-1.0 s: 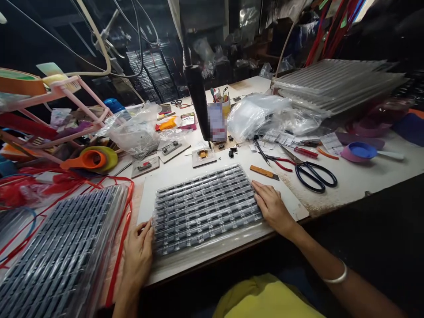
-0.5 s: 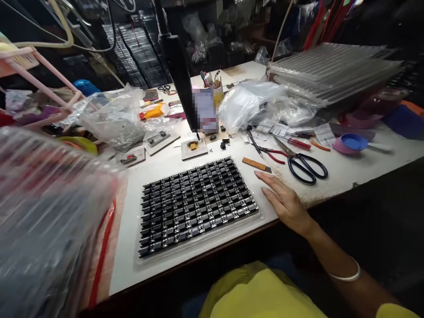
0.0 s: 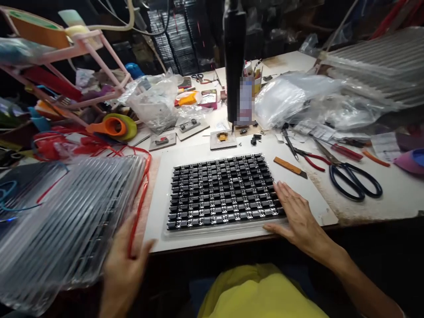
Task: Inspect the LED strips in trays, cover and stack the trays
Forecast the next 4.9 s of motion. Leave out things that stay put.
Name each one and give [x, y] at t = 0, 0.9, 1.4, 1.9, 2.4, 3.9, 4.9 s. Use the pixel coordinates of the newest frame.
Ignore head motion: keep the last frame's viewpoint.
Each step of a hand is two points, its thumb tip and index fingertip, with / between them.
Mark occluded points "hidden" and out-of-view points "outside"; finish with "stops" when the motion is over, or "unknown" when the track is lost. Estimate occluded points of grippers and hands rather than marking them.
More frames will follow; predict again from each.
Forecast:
right hand: [264, 221]/[274, 184] [274, 198]/[275, 177] [275, 201]/[274, 182] [276, 200]/[275, 184] [276, 198]/[275, 184] [210, 219]/[214, 220] [238, 160]/[237, 157]

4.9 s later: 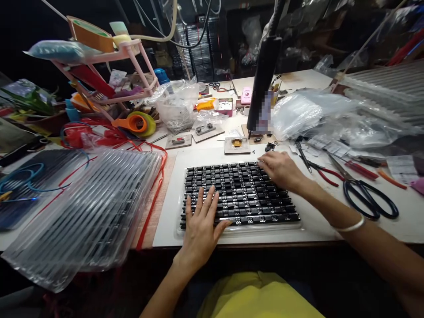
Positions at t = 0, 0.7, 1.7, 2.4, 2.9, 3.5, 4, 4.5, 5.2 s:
left hand: [226, 220]/[220, 195] [210, 210]/[199, 184] [197, 217]/[191, 196] [235, 215]/[231, 189] [240, 220]/[235, 190] [282, 251]/[275, 205] unknown
right hand: [255, 167]/[253, 163] [244, 212]/[238, 179] [283, 209]/[277, 185] [295, 204]/[285, 183] [297, 198]/[287, 187] [288, 231]/[288, 197] [292, 246]/[284, 206] [288, 249]/[285, 207] [293, 239]/[290, 214]

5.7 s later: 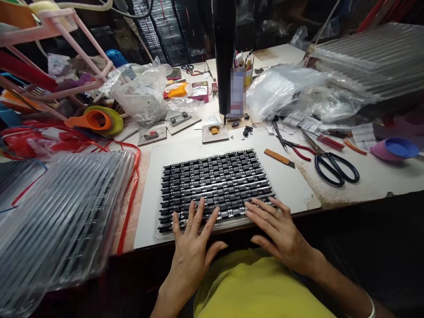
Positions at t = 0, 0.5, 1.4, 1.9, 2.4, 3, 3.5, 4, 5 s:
orange-handled flat knife: [279, 158] [279, 158] [279, 158] [279, 158] [279, 158] [279, 159] [281, 157] hidden [171, 202]
left hand: [220, 237]/[219, 210] [226, 251]/[223, 219] [176, 237]/[157, 216] [180, 249]/[175, 224] [185, 252]/[186, 228] [175, 241]/[161, 218] [175, 240]/[160, 219] [173, 241]/[162, 224] [171, 239]/[166, 223]
right hand: [254, 233]/[246, 214] [243, 243]/[233, 226] [197, 246]/[190, 220] [259, 187]/[253, 171] [272, 182]/[268, 172] [280, 161]/[285, 155] [278, 162]/[285, 160] unknown

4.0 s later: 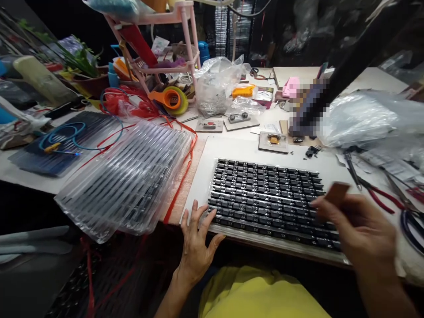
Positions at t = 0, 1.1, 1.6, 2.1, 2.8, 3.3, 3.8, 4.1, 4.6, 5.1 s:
tray of black LED strips: [270, 201] [270, 201] [270, 201] [271, 202] [273, 199] [278, 194] [271, 196] [277, 196] [283, 196] [282, 192]
orange-handled flat knife: hidden [233, 196] [380, 204] [375, 201] [359, 198] [367, 198] [367, 197] [362, 196] [355, 199] [382, 211]
left hand: [219, 232]/[215, 211] [215, 228]/[217, 212] [221, 229]/[210, 198] [226, 181]/[218, 159] [214, 165]/[217, 160] [206, 163]/[209, 155] unknown

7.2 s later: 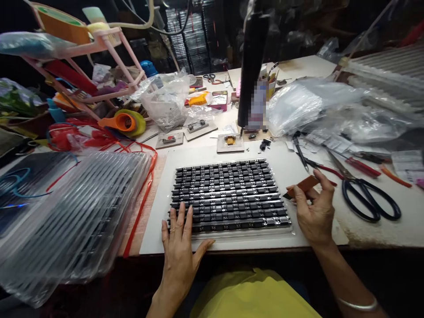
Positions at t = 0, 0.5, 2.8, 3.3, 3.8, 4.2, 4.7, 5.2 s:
clear ribbed plastic tray cover: [74, 218] [74, 218] [193, 180] [229, 201] [226, 196] [222, 202] [300, 253] [360, 287]
tray of black LED strips: [227, 196] [227, 196] [227, 196] [227, 196] [226, 201] [222, 207] [293, 252] [348, 286]
orange-handled flat knife: [301, 187] [302, 183] [295, 182] [294, 181] [293, 170] stops
left hand: [208, 233]/[192, 208] [234, 229]/[232, 206] [100, 234]/[109, 213] [159, 202]/[164, 193] [171, 193]/[173, 182] [173, 190]/[173, 182] unknown
right hand: [293, 189]/[315, 171] [299, 188]/[321, 166] [312, 196]/[282, 168] [298, 196]/[295, 186] [278, 184]/[267, 171] [280, 193]/[268, 181] [401, 296]/[370, 279] outside

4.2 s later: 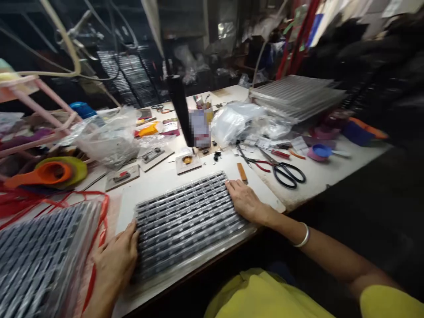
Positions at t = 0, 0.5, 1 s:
clear ribbed plastic tray cover: [190, 221] [254, 234] [301, 241]
tray of black LED strips: [191, 225] [250, 236] [300, 245]
right hand: [236, 193]/[226, 186] [315, 232]/[305, 231] [374, 228]/[355, 225]

